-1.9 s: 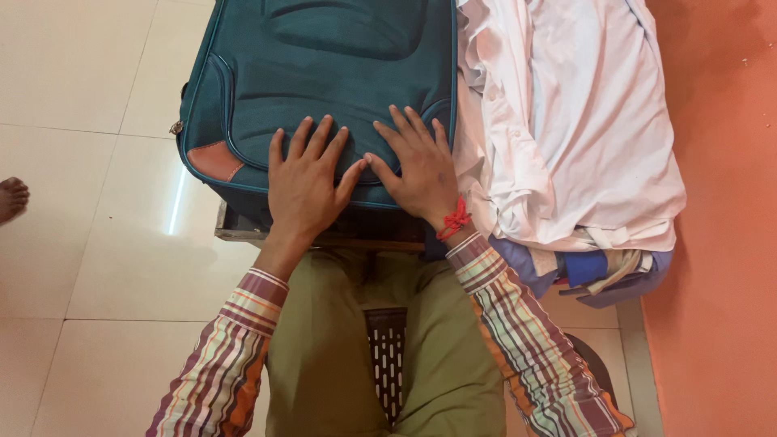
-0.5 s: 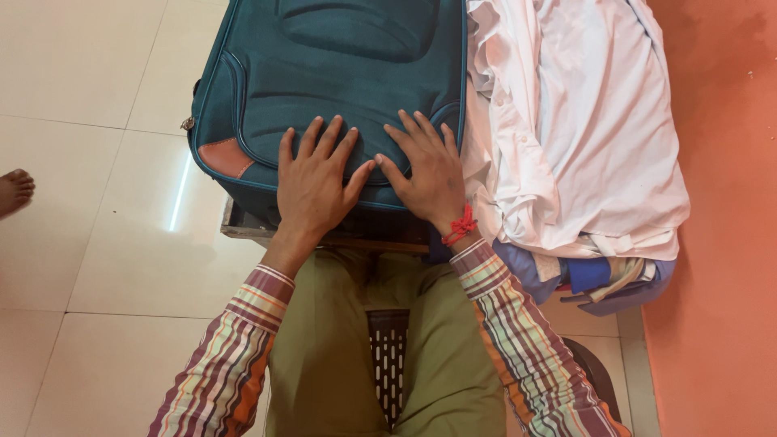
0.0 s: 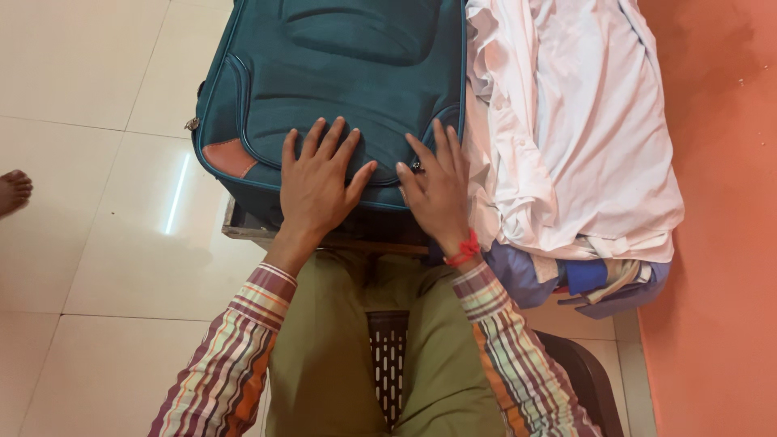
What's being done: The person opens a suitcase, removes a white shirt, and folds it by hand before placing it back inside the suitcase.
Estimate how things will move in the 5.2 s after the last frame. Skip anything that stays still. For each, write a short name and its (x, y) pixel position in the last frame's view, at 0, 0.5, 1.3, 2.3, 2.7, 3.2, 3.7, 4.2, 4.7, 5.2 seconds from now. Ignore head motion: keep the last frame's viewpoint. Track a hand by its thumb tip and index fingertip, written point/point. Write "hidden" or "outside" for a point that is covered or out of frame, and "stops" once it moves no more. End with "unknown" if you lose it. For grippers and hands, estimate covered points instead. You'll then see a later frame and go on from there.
teal suitcase: (336, 85) (336, 85) (336, 85) (337, 79) (356, 74) (367, 84) (372, 93) (371, 92) (353, 88) (351, 87)
left hand: (372, 163)/(352, 130) (373, 162)/(355, 130) (372, 166)/(354, 133) (369, 175)/(353, 137) (380, 178)/(365, 136) (408, 207)/(376, 160) (394, 216)/(398, 198) (391, 210)/(393, 196) (385, 216)/(394, 213) (376, 220)/(384, 213)
right hand: (400, 166)/(410, 135) (462, 178)/(465, 159) (474, 158)/(472, 150) (474, 13)/(470, 11) outside outside outside outside outside outside

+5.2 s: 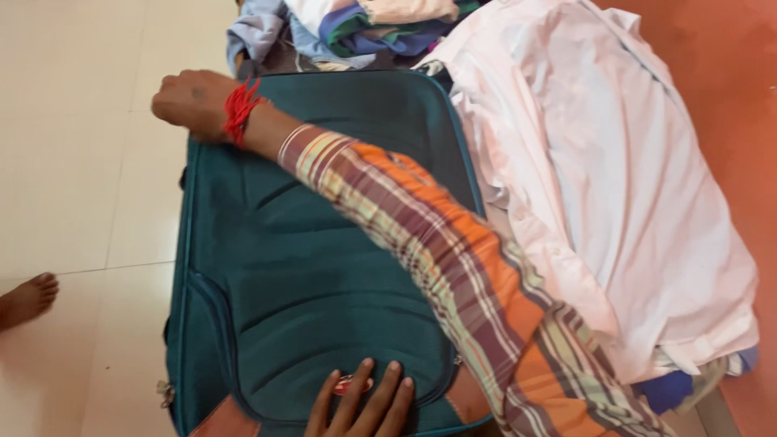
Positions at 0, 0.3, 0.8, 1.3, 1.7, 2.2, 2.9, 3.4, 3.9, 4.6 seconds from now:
teal suitcase: (330, 249) (332, 250) (359, 286) (377, 273) (348, 283) (321, 252) (333, 281) stops
white shirt: (595, 182) (595, 182) (595, 182) (595, 182) (595, 182) (595, 182) (595, 182) (620, 207) (647, 299) (620, 265)
left hand: (398, 397)/(405, 379) (398, 408)/(403, 382) outside/(394, 384) (288, 389)/(273, 356) (4, 408)/(6, 373) (71, 398)/(101, 371) (171, 396)/(207, 384) (329, 424)/(268, 392) (505, 362)/(467, 341) outside
right hand: (185, 115)/(175, 112) (182, 120)/(184, 121) (290, 186)/(276, 159) (457, 280)/(468, 246) (452, 285)/(458, 247) (444, 288)/(452, 245) (508, 215)/(532, 197) (525, 251)/(528, 251) outside (505, 228)/(565, 205)

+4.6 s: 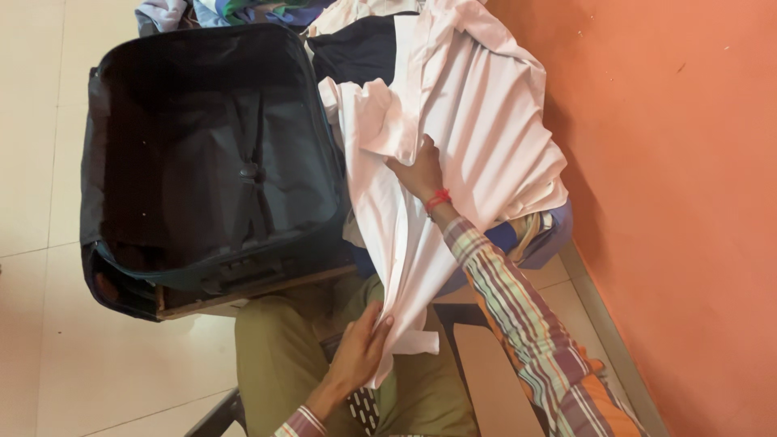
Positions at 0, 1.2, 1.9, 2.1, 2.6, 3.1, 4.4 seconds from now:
white shirt: (449, 152) (421, 200) (423, 219) (455, 282) (404, 257) (423, 273) (418, 284)
left hand: (390, 318)/(386, 302) (348, 265)/(346, 245) (411, 349)/(411, 334) (423, 377)/(413, 383) (285, 238)/(283, 218) (366, 253)/(378, 229) (384, 266)/(371, 257)
right hand: (386, 155)/(427, 129) (394, 216)/(371, 203) (463, 182)/(456, 174) (507, 152)/(499, 146) (514, 136)/(531, 127) (420, 214)/(418, 167) (390, 223)/(377, 207)

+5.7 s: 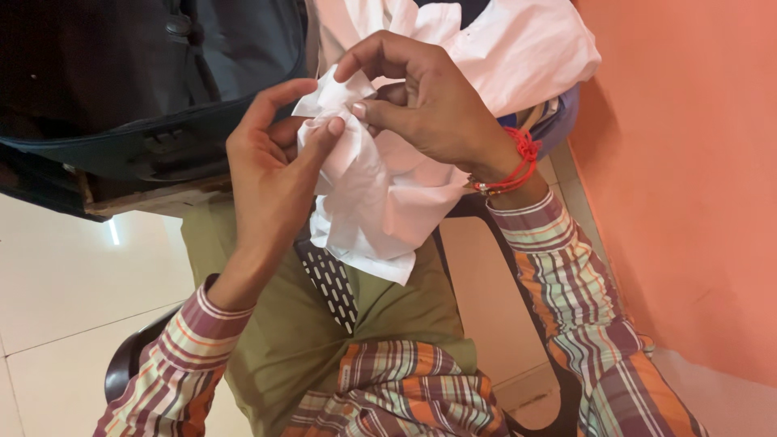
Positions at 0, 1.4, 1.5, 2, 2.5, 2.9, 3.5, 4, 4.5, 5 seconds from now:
left hand: (339, 123)/(318, 88) (346, 148)/(319, 83) (346, 148)/(318, 81) (337, 141)/(302, 87) (351, 146)/(306, 70) (350, 145)/(290, 49) (346, 145)/(294, 49) (352, 138)/(300, 59) (346, 139)/(312, 56) (353, 141)/(325, 114)
right hand: (356, 112)/(342, 76) (352, 107)/(348, 90) (357, 110)/(351, 95) (361, 130)/(354, 119) (366, 126)/(357, 111) (364, 121)/(359, 108) (361, 128)/(355, 118) (365, 137)/(353, 114) (369, 137)/(361, 109) (362, 142)/(352, 119)

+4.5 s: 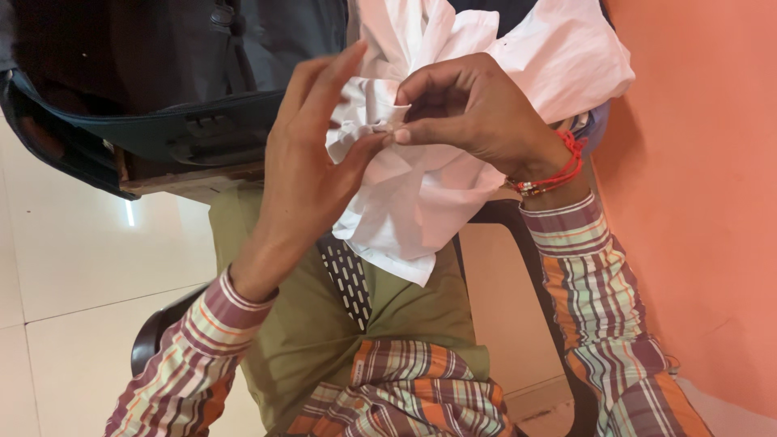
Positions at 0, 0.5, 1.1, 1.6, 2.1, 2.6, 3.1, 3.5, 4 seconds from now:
white shirt: (419, 172) (419, 174) (420, 172) (412, 182) (404, 184) (404, 183) (397, 191) (396, 193) (406, 187)
left hand: (384, 135)/(361, 50) (390, 137)/(366, 109) (371, 134)/(372, 115) (363, 125)/(357, 122) (360, 119)/(352, 120) (365, 123)/(354, 124) (361, 122)/(359, 84) (365, 123)/(365, 91) (373, 119)/(359, 79)
right hand: (404, 135)/(398, 108) (398, 139)/(390, 116) (403, 118)/(399, 108) (386, 113)/(394, 102) (376, 109)/(384, 101) (383, 101)/(382, 86) (373, 110)/(377, 99) (375, 117)/(381, 101) (386, 97)/(404, 103)

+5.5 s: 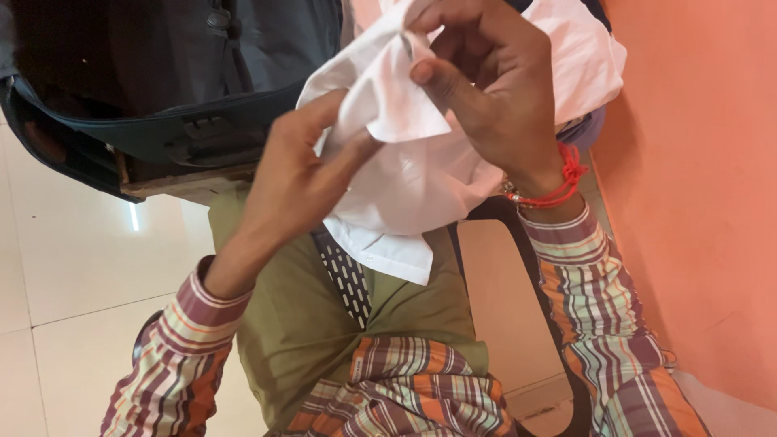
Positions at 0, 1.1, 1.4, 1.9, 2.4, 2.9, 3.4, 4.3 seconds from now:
white shirt: (413, 152) (375, 161) (378, 141) (396, 163) (392, 158) (394, 167) (393, 171) (398, 174)
left hand: (378, 136)/(379, 110) (305, 119)/(293, 67) (269, 67)/(221, 53) (387, 128)/(361, 128) (361, 117)/(349, 100) (353, 124)/(346, 112) (363, 120)/(361, 101) (376, 127)/(352, 98)
right hand: (411, 66)/(420, 29) (392, 153)/(364, 148) (437, 124)/(412, 127) (405, 109)/(387, 56) (399, 93)/(409, 26) (388, 113)/(379, 86) (370, 125)/(374, 98) (369, 130)/(373, 104)

